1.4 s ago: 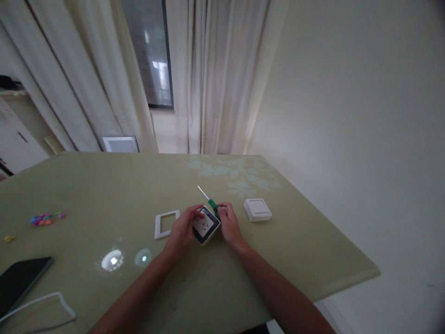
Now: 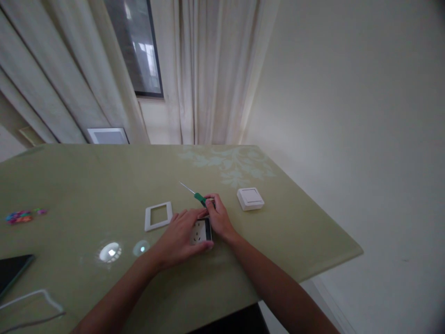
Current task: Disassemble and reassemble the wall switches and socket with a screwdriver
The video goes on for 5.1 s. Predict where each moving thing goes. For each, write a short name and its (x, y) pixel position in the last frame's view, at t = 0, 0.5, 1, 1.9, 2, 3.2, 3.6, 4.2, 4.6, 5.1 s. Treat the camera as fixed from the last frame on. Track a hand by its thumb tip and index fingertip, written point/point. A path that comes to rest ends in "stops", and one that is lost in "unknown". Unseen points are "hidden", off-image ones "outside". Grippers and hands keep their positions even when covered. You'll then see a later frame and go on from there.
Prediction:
green-handled screwdriver: (198, 197) (198, 194) (197, 197) (196, 197) (196, 197) (196, 198) (210, 177) (207, 155) (215, 180) (212, 184)
white wall socket with black rim: (200, 233) (197, 234) (201, 234) (201, 235) (201, 235) (202, 243) (195, 233) (196, 237) (197, 235) (193, 234)
left hand: (210, 237)/(208, 213) (189, 214)/(201, 207) (198, 228)/(211, 226) (207, 232)/(208, 237) (207, 231)/(208, 237) (207, 235)/(210, 237) (203, 224)/(202, 228) (204, 230)/(202, 235) (195, 223)/(202, 224) (199, 232)/(201, 230)
right hand: (206, 199)/(205, 198) (209, 196)/(206, 199) (208, 197)/(205, 202) (207, 197)/(204, 202) (207, 197)/(204, 202) (207, 197)/(204, 202) (223, 180)/(219, 179) (216, 149)/(218, 148) (214, 162)/(218, 169) (208, 166)/(214, 172)

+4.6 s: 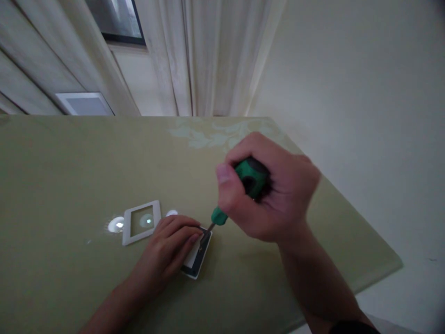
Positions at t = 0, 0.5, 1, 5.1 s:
green-handled screwdriver: (222, 212) (214, 207) (214, 209) (218, 211)
white wall socket with black rim: (194, 251) (189, 251) (184, 248) (185, 211)
left hand: (191, 235)/(201, 236) (197, 249)/(199, 246) (196, 253)/(201, 224) (154, 193)/(169, 200)
right hand: (219, 166)/(227, 182) (207, 169)/(218, 180) (207, 169)/(220, 180) (202, 206)/(206, 207)

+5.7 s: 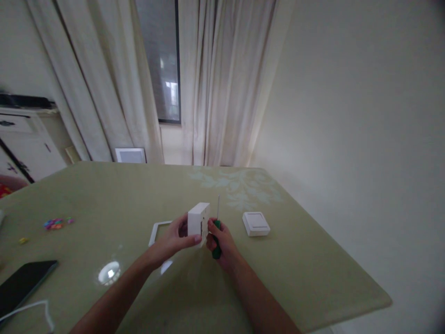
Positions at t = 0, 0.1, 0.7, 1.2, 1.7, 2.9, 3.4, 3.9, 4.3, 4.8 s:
green-handled screwdriver: (218, 225) (217, 227) (208, 231) (215, 225) (190, 216) (206, 210) stops
white wall socket with black rim: (199, 224) (198, 224) (190, 251) (191, 253) (191, 253) (194, 253) stops
left hand: (203, 237)/(203, 218) (204, 239)/(202, 217) (185, 272)/(191, 240) (185, 221)/(192, 215) (185, 225)/(182, 224) (199, 241)/(202, 246) (201, 248)/(201, 253) (202, 248)/(203, 254) (203, 245)/(203, 250) (202, 271)/(206, 241)
right hand: (209, 221)/(208, 226) (206, 223)/(206, 225) (193, 234)/(199, 236) (204, 224)/(204, 226) (183, 223)/(184, 224) (200, 217)/(202, 216) (198, 216)/(199, 212) (198, 217)/(199, 213) (199, 217)/(200, 213) (208, 214)/(203, 210)

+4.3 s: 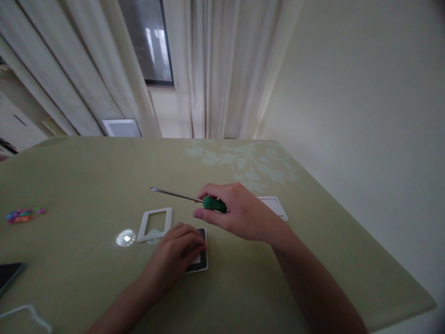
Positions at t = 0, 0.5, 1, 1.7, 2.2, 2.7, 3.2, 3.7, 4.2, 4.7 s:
green-handled screwdriver: (204, 202) (207, 199) (230, 192) (209, 214) (206, 217) (201, 222) (198, 225) (206, 222) (201, 222) (197, 220)
left hand: (204, 242)/(204, 247) (204, 270)/(208, 235) (199, 262)/(206, 243) (199, 262)/(205, 233) stops
right hand: (194, 215)/(197, 206) (208, 209)/(201, 202) (225, 193)/(234, 159) (201, 201)/(203, 186) (198, 204)/(201, 190) (198, 233)/(189, 218) (197, 223)/(185, 219) (201, 209)/(210, 208) (204, 218)/(192, 204) (205, 217)/(180, 192)

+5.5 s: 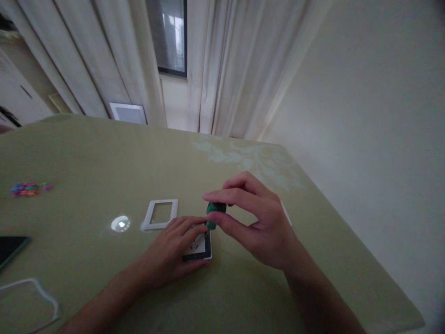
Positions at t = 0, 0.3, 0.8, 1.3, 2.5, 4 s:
green-handled screwdriver: (213, 219) (213, 220) (219, 229) (216, 223) (216, 217) (247, 193)
white wall socket with black rim: (197, 242) (197, 242) (195, 249) (195, 248) (195, 249) (178, 222)
left hand: (203, 256)/(209, 231) (203, 259)/(208, 229) (211, 229)/(219, 231) (212, 231)/(214, 232) (216, 227)/(207, 230) (163, 198)/(188, 197)
right hand: (213, 216)/(204, 199) (214, 216)/(203, 201) (228, 214)/(206, 208) (208, 221)/(195, 204) (202, 226)/(199, 188) (244, 173)/(246, 156)

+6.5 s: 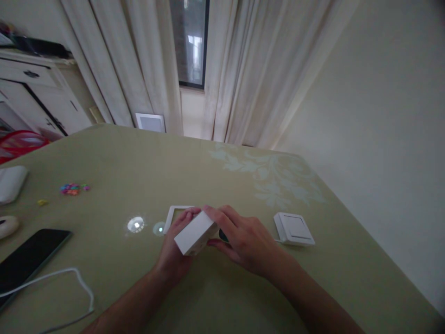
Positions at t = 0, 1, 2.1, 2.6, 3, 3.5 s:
white wall socket with black rim: (197, 233) (206, 237) (210, 239) (209, 243) (208, 248) (208, 249)
left hand: (196, 211)/(198, 212) (192, 208)/(198, 212) (206, 213)/(197, 216) (217, 227)/(218, 227) (217, 235)/(223, 238) (217, 242)/(225, 243)
right hand: (210, 242)/(204, 207) (220, 235)/(209, 218) (226, 235)/(213, 223) (224, 233)/(211, 221) (220, 234)/(212, 224) (219, 236)/(213, 227)

